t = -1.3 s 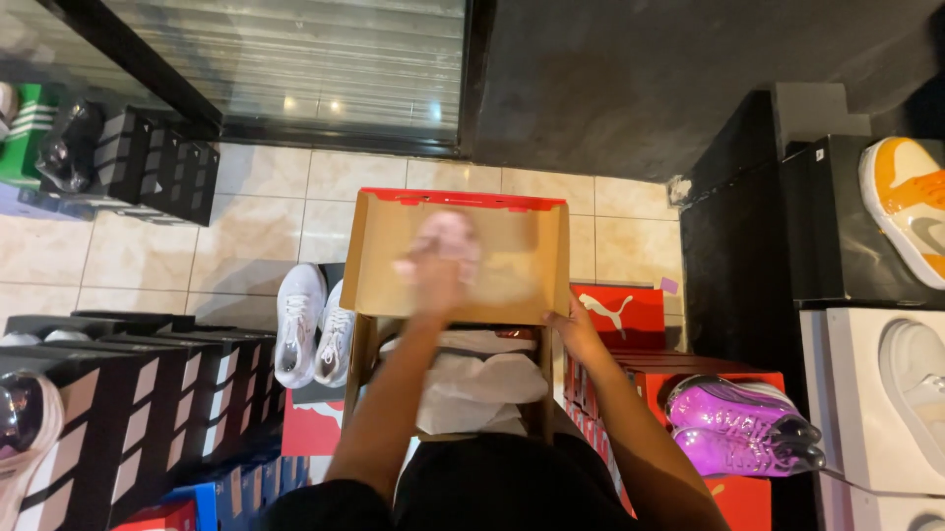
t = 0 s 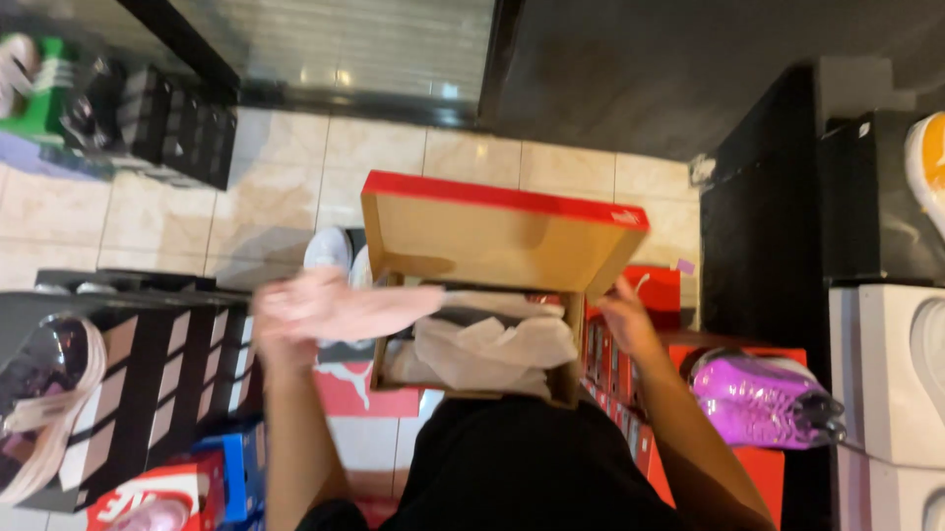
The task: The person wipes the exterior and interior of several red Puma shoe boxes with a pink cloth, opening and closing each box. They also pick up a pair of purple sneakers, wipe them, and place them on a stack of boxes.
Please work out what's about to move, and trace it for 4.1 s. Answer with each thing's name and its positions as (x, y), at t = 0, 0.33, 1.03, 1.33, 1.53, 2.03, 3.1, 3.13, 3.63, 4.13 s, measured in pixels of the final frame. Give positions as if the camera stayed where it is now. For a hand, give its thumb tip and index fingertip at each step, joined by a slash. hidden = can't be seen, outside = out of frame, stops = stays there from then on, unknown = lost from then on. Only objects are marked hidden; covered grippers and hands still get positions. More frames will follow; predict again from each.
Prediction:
red Puma shoe box: (484, 302) (485, 348) (484, 340) (584, 259) (652, 223) (639, 265) (645, 278) (644, 279) (631, 284) (692, 247)
pink cloth: (343, 307) (318, 386) (353, 369) (438, 312) (519, 265) (569, 294) (593, 306) (594, 303) (586, 292) (632, 275)
left hand: (337, 319)/(323, 288) (326, 355)/(335, 350) (397, 324)/(390, 323) (470, 260)/(469, 253) (549, 224)/(544, 227) (585, 261)/(582, 273) (593, 302)/(598, 292) (595, 292)/(598, 288) (591, 271)/(582, 282) (606, 264)/(614, 265)
right hand: (595, 300)/(603, 265) (583, 322)/(587, 309) (565, 319)/(579, 313) (687, 222)/(698, 228) (738, 194)/(739, 191) (682, 236)/(688, 245) (688, 256)/(696, 258) (688, 259)/(697, 260) (637, 269)/(649, 270) (637, 269)/(641, 250)

